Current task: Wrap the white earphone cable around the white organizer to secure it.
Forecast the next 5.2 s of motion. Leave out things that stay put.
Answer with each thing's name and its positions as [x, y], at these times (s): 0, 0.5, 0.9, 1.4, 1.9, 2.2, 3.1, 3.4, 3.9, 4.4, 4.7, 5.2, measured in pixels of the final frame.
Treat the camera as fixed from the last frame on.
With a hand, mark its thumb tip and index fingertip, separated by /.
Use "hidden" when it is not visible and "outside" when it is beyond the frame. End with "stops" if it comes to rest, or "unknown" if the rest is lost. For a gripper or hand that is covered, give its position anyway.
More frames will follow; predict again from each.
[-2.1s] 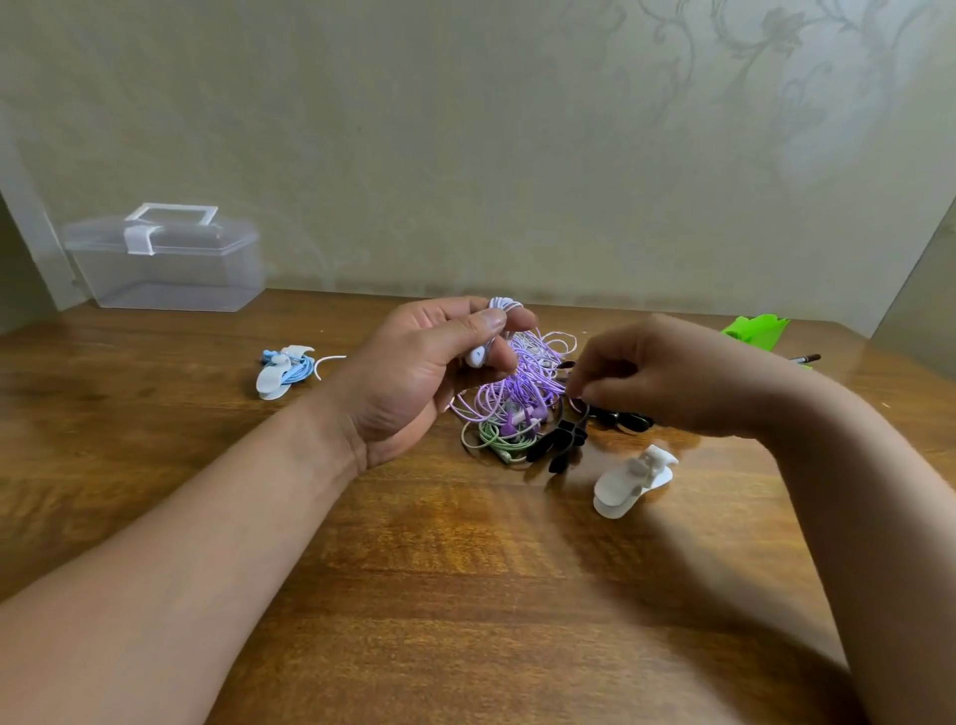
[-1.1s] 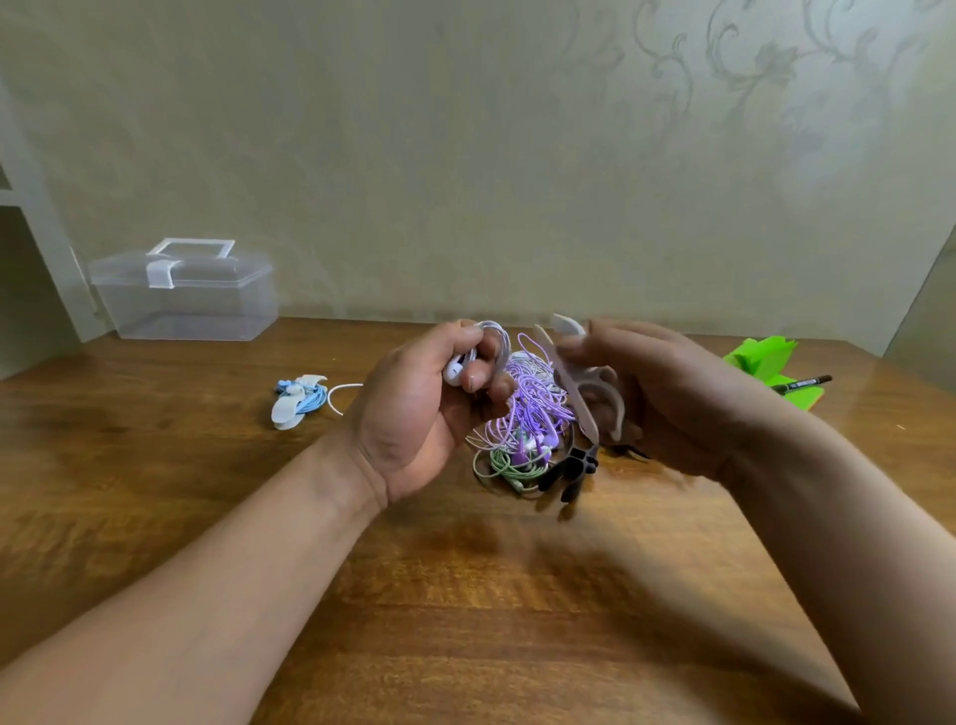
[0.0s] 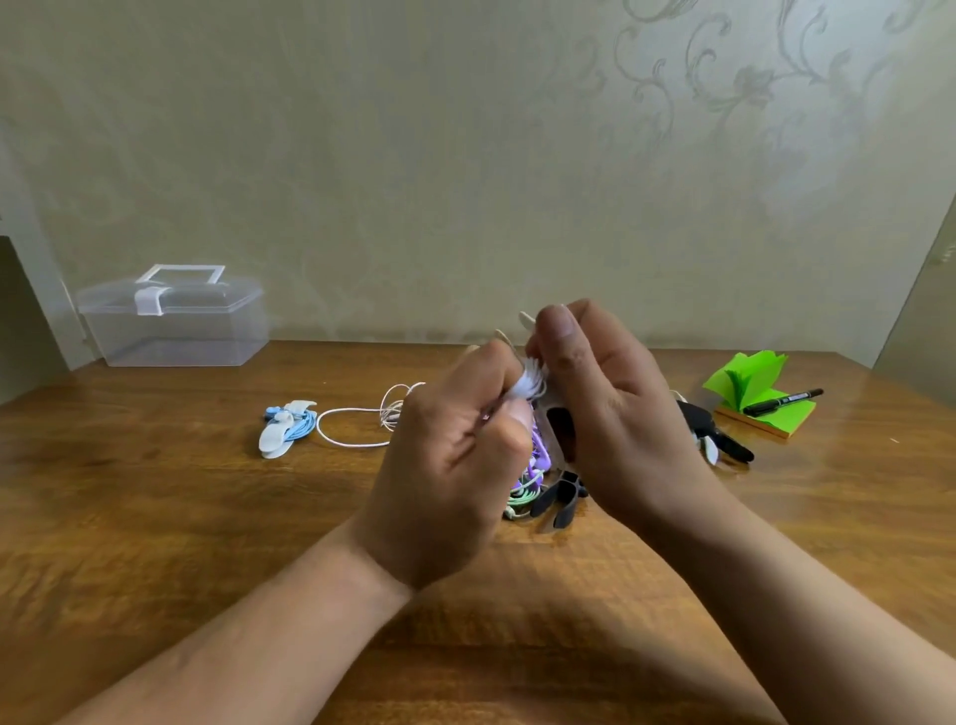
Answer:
white earphone: [524, 381] [497, 349] [479, 392] [503, 402] [495, 406] [516, 416] [490, 379] [481, 369] [516, 386] [528, 394] [519, 415] [505, 392]
white cable organizer: [535, 359] [533, 352] [521, 354] [521, 362] [514, 367] [532, 377] [516, 370] [501, 361] [504, 367] [521, 380] [535, 394] [520, 361]
left hand: [521, 394]/[504, 424] [523, 347]/[521, 377] [506, 339]/[553, 364] [504, 377]/[529, 388] [496, 361]/[528, 390] [520, 376]/[539, 402] [498, 388]/[526, 359] [473, 381]/[507, 353] [493, 365]/[518, 357] [509, 387]/[521, 383] [517, 406]/[532, 407] [500, 372]/[519, 377]
right hand: [553, 314]/[536, 367] [543, 391]/[518, 331] [521, 367]/[511, 368] [511, 364]/[528, 369] [518, 362]/[525, 384] [533, 375]/[536, 380] [504, 383]/[510, 388] [519, 375]/[512, 376] [518, 375]/[518, 368] [575, 359]/[533, 357] [552, 415]/[526, 367] [560, 375]/[542, 334]

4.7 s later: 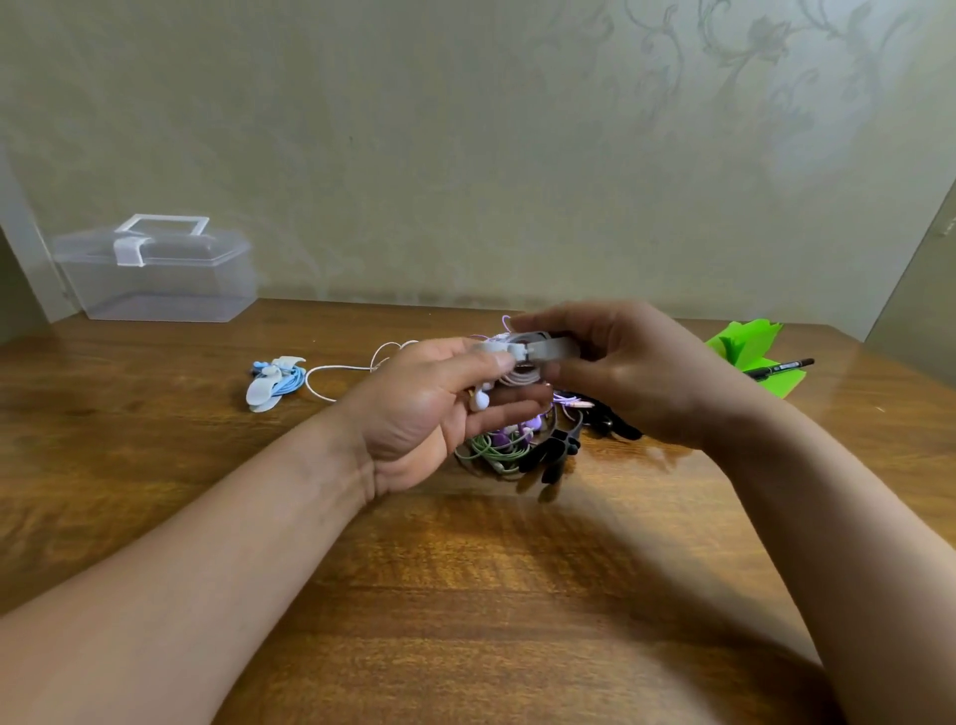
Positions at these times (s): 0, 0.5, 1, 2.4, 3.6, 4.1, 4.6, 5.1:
white earphone: [511, 371] [495, 347] [486, 339] [471, 355] [486, 359] [471, 348] [255, 329] [275, 349]
white cable organizer: [527, 351] [512, 317] [512, 306] [471, 346] [482, 360] [466, 346] [270, 335] [288, 351]
left hand: [509, 360]/[524, 363] [492, 325]/[512, 333] [490, 316]/[524, 325] [489, 336]/[503, 339] [515, 374]/[505, 358] [481, 340]/[465, 336] [284, 328]/[266, 326] [368, 346]/[388, 312]
right hand: [544, 371]/[519, 323] [554, 332]/[537, 288] [546, 303]/[551, 279] [531, 337]/[526, 331] [511, 326]/[529, 338] [515, 330]/[512, 335] [476, 377]/[482, 395] [508, 344]/[516, 368]

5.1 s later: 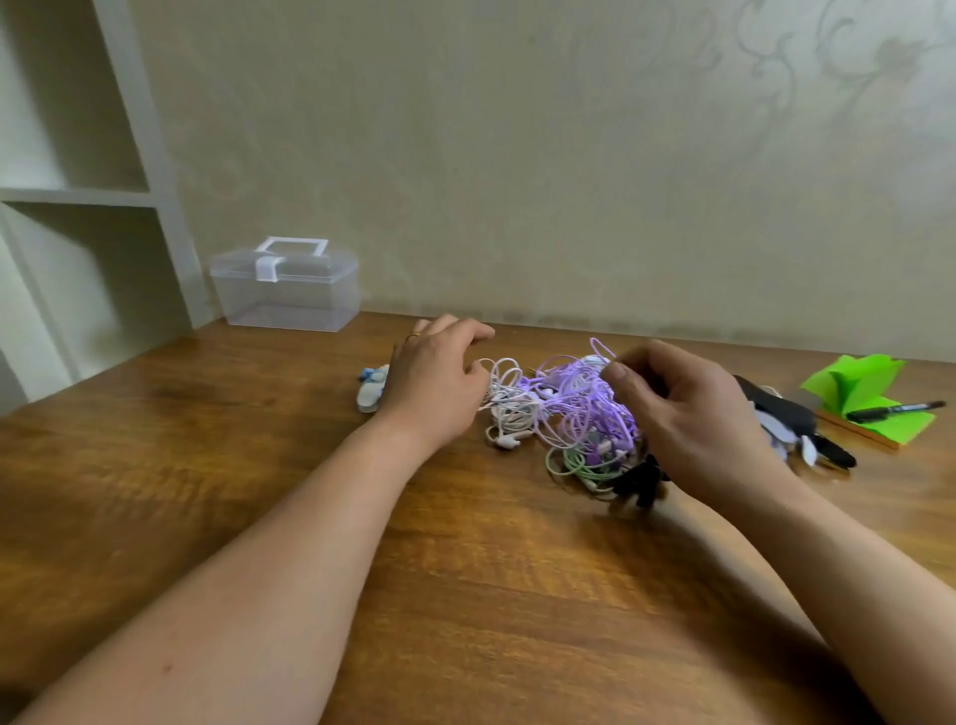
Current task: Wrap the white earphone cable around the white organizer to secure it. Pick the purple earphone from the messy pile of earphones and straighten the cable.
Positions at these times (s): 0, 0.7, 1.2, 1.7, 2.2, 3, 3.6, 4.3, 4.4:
white earphone: [408, 362] [449, 398] [449, 398] [449, 398] [449, 398] [449, 398] [449, 398] hidden hidden
white cable organizer: [409, 362] [444, 387] stops
purple earphone: [600, 433] [600, 433] [591, 408] [582, 369] [640, 363] [697, 296] [655, 338] [648, 459] [636, 452]
left hand: [472, 362]/[490, 332] [577, 449]/[569, 427] [556, 380]/[553, 387] [562, 355]/[563, 361] [548, 419]/[540, 416] [589, 352]/[608, 360] [588, 296]/[621, 361] [613, 340]/[628, 386] [590, 320]/[610, 361]
right hand: [610, 368]/[617, 392] [642, 347]/[639, 404] [644, 351]/[640, 396] [605, 408]/[587, 362] [677, 337]/[673, 355] [739, 275]/[731, 294] [677, 317]/[674, 335] [657, 309]/[610, 378] [623, 343]/[581, 396]

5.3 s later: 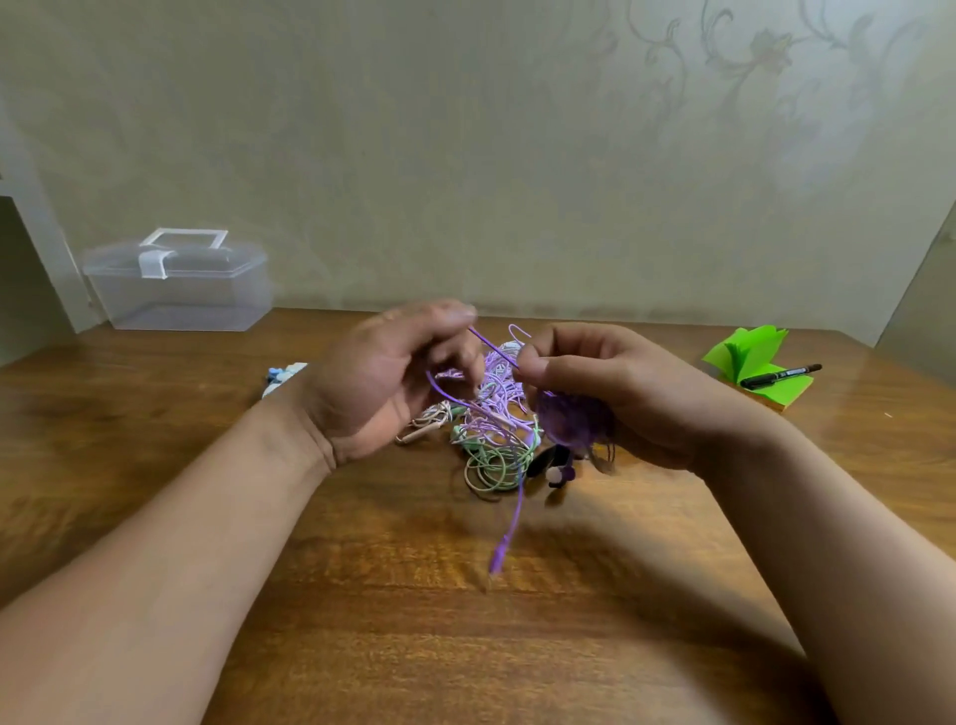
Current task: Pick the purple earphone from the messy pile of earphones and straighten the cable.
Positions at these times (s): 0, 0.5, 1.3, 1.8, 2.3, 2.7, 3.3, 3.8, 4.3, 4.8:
purple earphone: [550, 411] [563, 342] [501, 468] [543, 348] [519, 478] [519, 453] [542, 385] [435, 500] [448, 457] [516, 342]
left hand: [475, 317]/[442, 361] [503, 333]/[482, 361] [474, 302]/[481, 348] [494, 346]/[468, 392] [499, 354]/[469, 369] [442, 303]/[413, 330] [496, 327]/[461, 371] [485, 323]/[438, 359] [491, 295]/[483, 355] [425, 286]/[378, 316]
right hand: [520, 376]/[528, 380] [590, 277]/[590, 281] [519, 383]/[514, 420] [583, 278]/[594, 329] [529, 359]/[515, 367] [541, 412]/[533, 417] [526, 360]/[523, 383] [566, 323]/[558, 313] [490, 410]/[456, 400] [553, 302]/[560, 334]

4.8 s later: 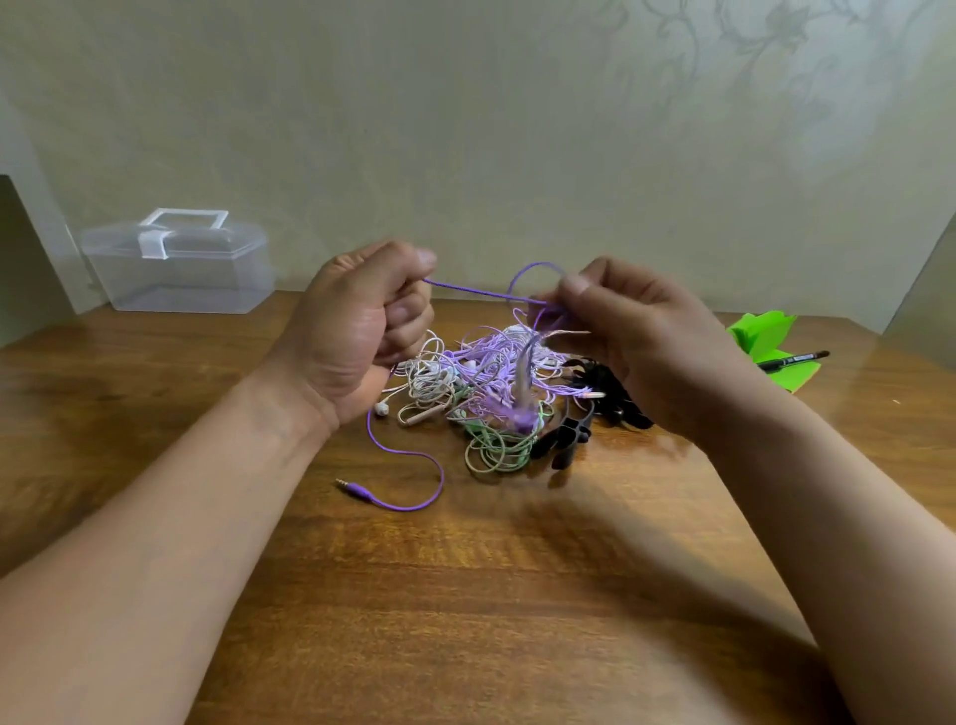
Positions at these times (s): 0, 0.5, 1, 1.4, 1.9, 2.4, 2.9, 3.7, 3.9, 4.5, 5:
purple earphone: [523, 321] [670, 277] [567, 324] [573, 241] [589, 335] [530, 342] [485, 330] [538, 457] [544, 496] [539, 504] [488, 519]
left hand: [431, 263]/[382, 293] [478, 404]/[446, 404] [546, 372]/[531, 387] [388, 220]/[357, 287] [575, 367]/[573, 413] [507, 276]/[471, 329] [440, 269]/[429, 293] [534, 319]/[514, 369] [555, 337]/[539, 324] [493, 283]/[495, 317] [505, 300]/[506, 340]
right hand: [560, 281]/[567, 314] [695, 233]/[703, 249] [599, 245]/[590, 270] [681, 241]/[677, 263] [614, 238]/[608, 274] [566, 306]/[626, 346] [548, 334]/[546, 356] [606, 273]/[610, 315] [587, 295]/[624, 324] [631, 266]/[670, 293] [590, 253]/[626, 284]

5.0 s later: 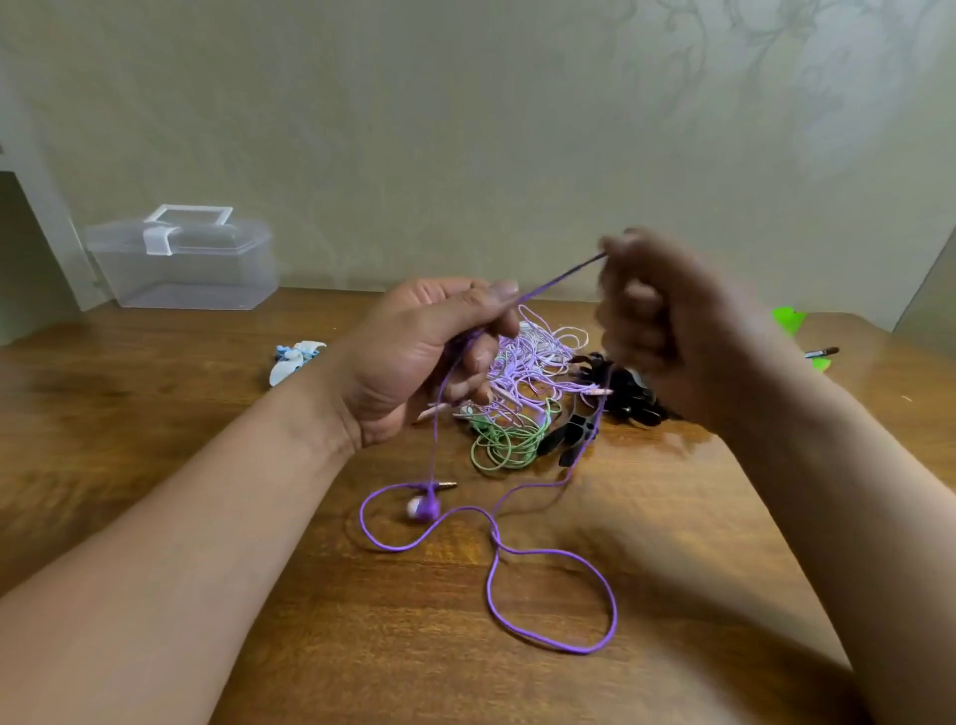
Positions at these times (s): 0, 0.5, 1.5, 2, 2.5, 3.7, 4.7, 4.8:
left hand: [514, 294]/[514, 335] [514, 323]/[494, 325] [507, 309]/[498, 303] [494, 285]/[520, 316] [522, 328]/[519, 341] [504, 310]/[511, 330] [495, 337]/[498, 333] [493, 340]/[498, 333]
right hand: [600, 247]/[636, 278] [721, 209]/[753, 249] [532, 322]/[551, 316] [552, 323]/[558, 335] [551, 322]/[551, 339] [527, 336]/[527, 324] [515, 333]/[529, 326] [514, 336]/[528, 329]

